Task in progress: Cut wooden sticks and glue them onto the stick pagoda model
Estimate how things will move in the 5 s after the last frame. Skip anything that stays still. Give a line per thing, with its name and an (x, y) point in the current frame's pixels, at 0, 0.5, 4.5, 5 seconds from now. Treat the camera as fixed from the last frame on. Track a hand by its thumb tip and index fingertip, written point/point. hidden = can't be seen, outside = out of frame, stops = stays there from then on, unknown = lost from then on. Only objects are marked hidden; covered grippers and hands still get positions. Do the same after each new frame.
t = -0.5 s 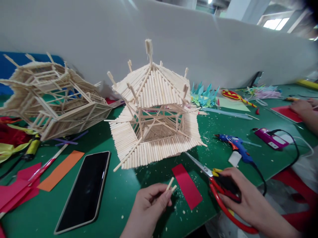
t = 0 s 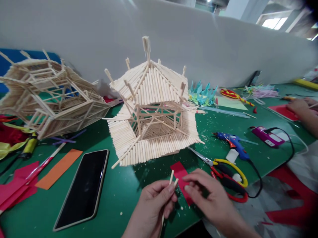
left hand: (177, 185)/(178, 193) (174, 189)/(177, 208) unknown
right hand: (191, 184)/(187, 183) (172, 182)/(171, 190) unknown

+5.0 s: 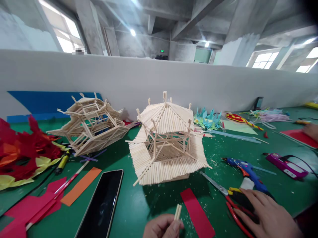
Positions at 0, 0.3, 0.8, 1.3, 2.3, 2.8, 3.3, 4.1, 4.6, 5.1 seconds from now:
red and yellow handled scissors: (234, 200) (238, 202) (238, 202) (238, 202) (238, 202) (238, 202) (234, 201) (250, 215) (232, 230) outside
long wooden stick: hidden hidden (180, 212) (178, 215) (178, 222) (169, 217) (172, 219) (174, 212) (169, 211) (166, 210)
short wooden stick piece: hidden hidden (184, 202) (183, 198) (183, 200) (197, 188) (198, 191) stops

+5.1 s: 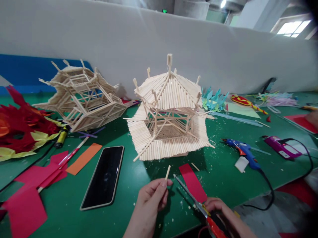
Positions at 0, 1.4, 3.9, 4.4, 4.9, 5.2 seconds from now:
red and yellow handled scissors: (206, 215) (195, 207) hidden hidden (197, 203) (203, 210)
long wooden stick: (165, 182) (162, 186) hidden (175, 195) (176, 188) (179, 191)
left hand: (167, 180)/(172, 184) (165, 184)/(167, 200) unknown
right hand: (213, 236)/(206, 217) (203, 227)/(195, 204) unknown

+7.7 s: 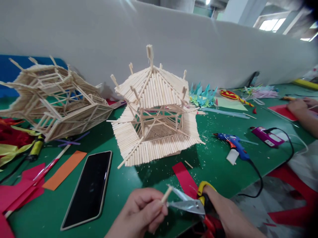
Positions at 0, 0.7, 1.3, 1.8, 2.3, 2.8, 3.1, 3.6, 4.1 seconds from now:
red and yellow handled scissors: (203, 208) (220, 163) stops
long wooden stick: (163, 200) (171, 192) (158, 204) (158, 184) (149, 188) hidden hidden hidden hidden
short wooden stick piece: hidden hidden hidden hidden (184, 181) (185, 166) (188, 164) (191, 159) (182, 166)
left hand: (163, 203)/(167, 218) (171, 197)/(175, 200) (155, 207)/(163, 206) (154, 191)/(161, 190) (155, 187)/(158, 191) (147, 171)/(149, 175) (146, 169)/(148, 169) (140, 166)/(139, 164) (138, 167)/(137, 168)
right hand: (207, 228)/(201, 202) (200, 185)/(194, 172) (175, 200)/(177, 208) (169, 184)/(170, 192) (186, 185)/(180, 191) (188, 167)/(184, 170) (188, 167)/(185, 165) (192, 163)/(189, 158) (183, 168)/(183, 167)

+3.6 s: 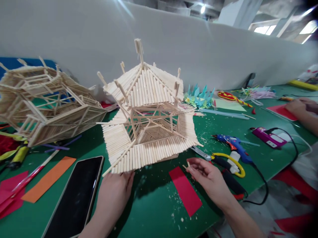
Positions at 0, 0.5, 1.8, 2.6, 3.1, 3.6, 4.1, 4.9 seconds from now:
long wooden stick: hidden hidden (153, 204) (155, 202) (140, 205) (141, 202) (135, 202) (158, 200)
short wooden stick piece: (185, 167) hidden (186, 167) (169, 177) (157, 183) (165, 179) (162, 178) (161, 181)
short wooden stick piece: (189, 164) (178, 171) (147, 186) stops
left hand: (133, 173)/(133, 170) (132, 174)/(131, 175) (175, 206)/(177, 197) (172, 202)/(176, 190) (153, 202)/(160, 190) (148, 207)/(161, 192) (141, 206)/(157, 193) (157, 203)/(164, 203)
right hand: (190, 168)/(187, 163) (180, 174)/(180, 173) (189, 167)/(187, 168) (176, 172)/(172, 173) (165, 178)/(162, 180) (168, 181)/(165, 177) (164, 178)/(162, 178) (170, 191)/(170, 195)

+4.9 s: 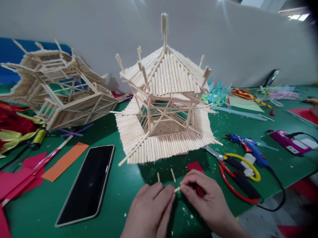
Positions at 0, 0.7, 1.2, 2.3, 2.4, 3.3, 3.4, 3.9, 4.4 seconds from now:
long wooden stick: (170, 193) (154, 175) (151, 171) (158, 175) (158, 175) (156, 173) (157, 173) (158, 174) (159, 174)
left hand: (169, 196)/(175, 196) (152, 177)/(155, 174) (149, 173)/(151, 169) (156, 176)/(161, 174) (156, 176)/(160, 173) (154, 174)/(157, 171) (155, 175)/(159, 172) (156, 176)/(161, 173) (156, 176)/(161, 173)
right hand: (183, 186)/(182, 190) (177, 178)/(172, 170) stops

